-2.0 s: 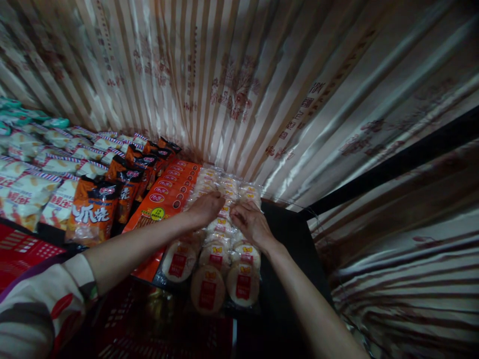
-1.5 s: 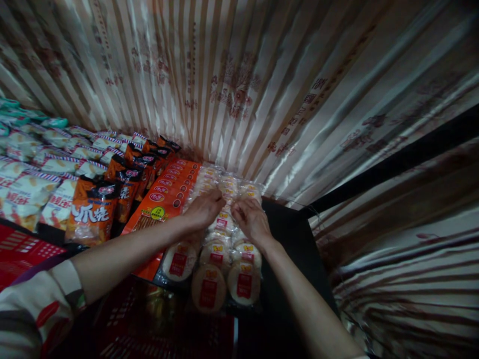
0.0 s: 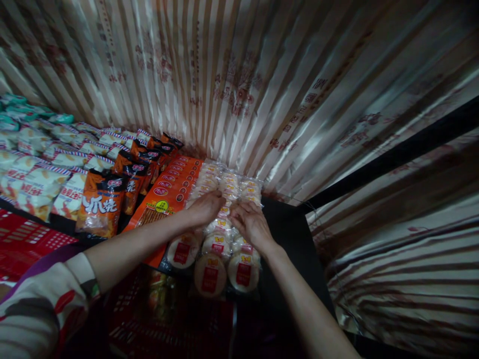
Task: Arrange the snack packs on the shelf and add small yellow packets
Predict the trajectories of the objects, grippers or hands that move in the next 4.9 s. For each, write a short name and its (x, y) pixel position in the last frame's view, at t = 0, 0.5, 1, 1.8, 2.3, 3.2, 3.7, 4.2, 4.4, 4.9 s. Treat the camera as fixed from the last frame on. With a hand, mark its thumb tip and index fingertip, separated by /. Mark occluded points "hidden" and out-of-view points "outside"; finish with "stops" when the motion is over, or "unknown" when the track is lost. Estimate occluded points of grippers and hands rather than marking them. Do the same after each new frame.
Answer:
left hand: (220, 206)/(220, 210) (214, 224)/(220, 228) (212, 225)/(217, 230) (216, 224)/(217, 230) (215, 224)/(216, 226) (209, 240)/(216, 241) (211, 240)/(214, 241) (211, 236)/(213, 239) (210, 235)/(213, 239) (212, 231)/(212, 236)
right hand: (230, 217)/(233, 220) (232, 214)/(234, 218) (231, 229)/(232, 228) (229, 230)/(230, 233) (230, 226)/(231, 228) (226, 246)/(225, 247) (206, 289)/(209, 260) (209, 276)/(210, 257) (209, 275)/(205, 260) (211, 273)/(206, 261)

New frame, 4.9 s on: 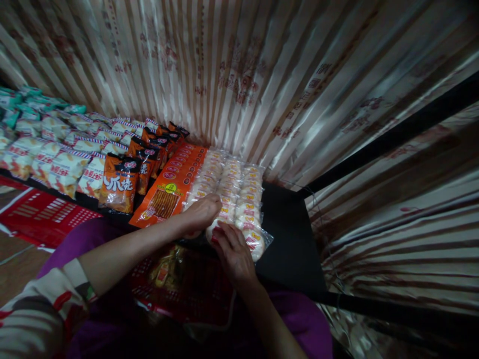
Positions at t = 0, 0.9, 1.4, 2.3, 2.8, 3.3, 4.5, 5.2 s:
left hand: (217, 209)/(217, 213) (219, 215)/(219, 215) (220, 238)/(229, 229) (217, 235)/(226, 233) (219, 236)/(229, 236) (236, 199)/(242, 201) (247, 170)/(246, 171) (250, 166)/(249, 168)
right hand: (217, 242)/(212, 232) (218, 238)/(217, 227) (229, 237)/(224, 228) (260, 227)/(256, 229) (261, 209)/(258, 206) (271, 174)/(266, 173) (264, 169)/(262, 171) (263, 171)/(265, 177)

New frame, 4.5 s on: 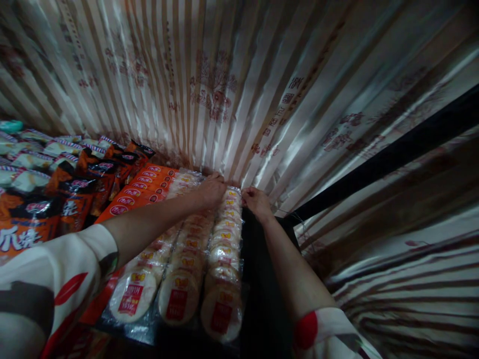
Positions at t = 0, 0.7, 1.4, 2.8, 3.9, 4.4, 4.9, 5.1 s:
right hand: (243, 192)/(241, 194) (240, 196)/(243, 202) (239, 196)/(242, 202) (241, 205)/(243, 212) (243, 213)/(246, 222) (240, 220)/(242, 226) stops

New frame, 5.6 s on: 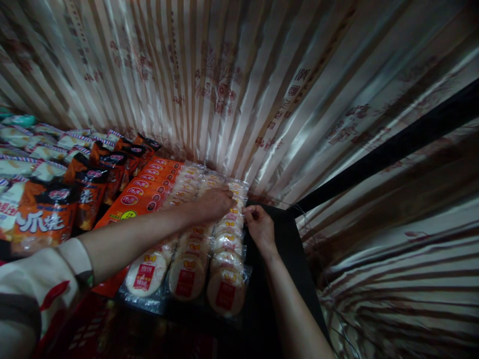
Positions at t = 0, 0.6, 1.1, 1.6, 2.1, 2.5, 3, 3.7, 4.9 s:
left hand: (228, 208)/(228, 210) (229, 208)/(228, 209) (228, 208)/(228, 208) (228, 206)/(226, 207) (226, 206)/(224, 209) (228, 220)/(226, 221) (226, 220)/(226, 220) (228, 217)/(225, 220) (223, 238)/(219, 239)
right hand: (244, 207)/(246, 214) (242, 217)/(244, 223) (241, 216)/(244, 224) (243, 216)/(247, 224) (244, 216)/(246, 225) (244, 215)/(246, 223) (240, 232)/(244, 241) (240, 229)/(244, 238) (235, 248)/(242, 254)

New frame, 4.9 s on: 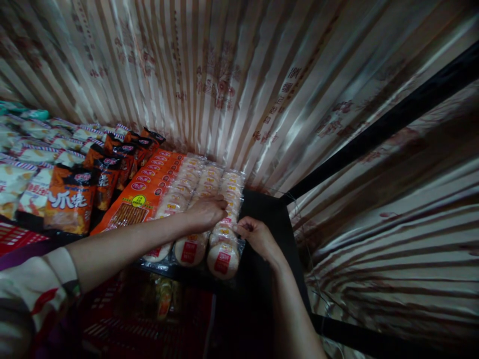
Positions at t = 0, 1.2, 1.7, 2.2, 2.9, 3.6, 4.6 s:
left hand: (222, 218)/(219, 219) (221, 225)/(220, 226) (221, 224)/(220, 225) (220, 224)/(219, 225) (219, 286)/(230, 261) (216, 283)/(231, 264) (233, 268)/(237, 245)
right hand: (232, 226)/(238, 231) (236, 220)/(240, 226) (234, 246)/(240, 254) (231, 239)/(236, 247) (230, 239)/(238, 246) (263, 210)/(251, 210) (254, 182)/(242, 177)

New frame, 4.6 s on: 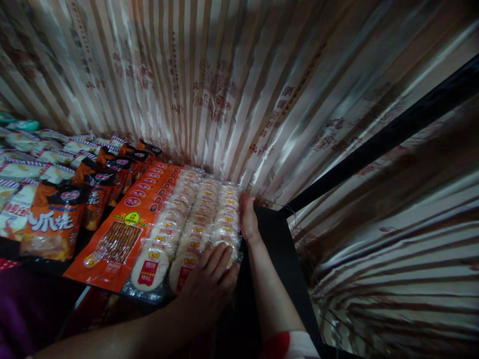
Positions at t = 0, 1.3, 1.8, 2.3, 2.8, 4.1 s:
left hand: (235, 295)/(238, 267) (199, 189)/(197, 180) (200, 189)/(198, 179) (201, 189)/(198, 178) (200, 190)/(197, 180) (198, 221)/(201, 206)
right hand: (253, 197)/(239, 190) (207, 192)/(215, 183) (205, 191)/(211, 183) (205, 191)/(211, 182) (206, 194)/(211, 185) (206, 223)/(211, 208)

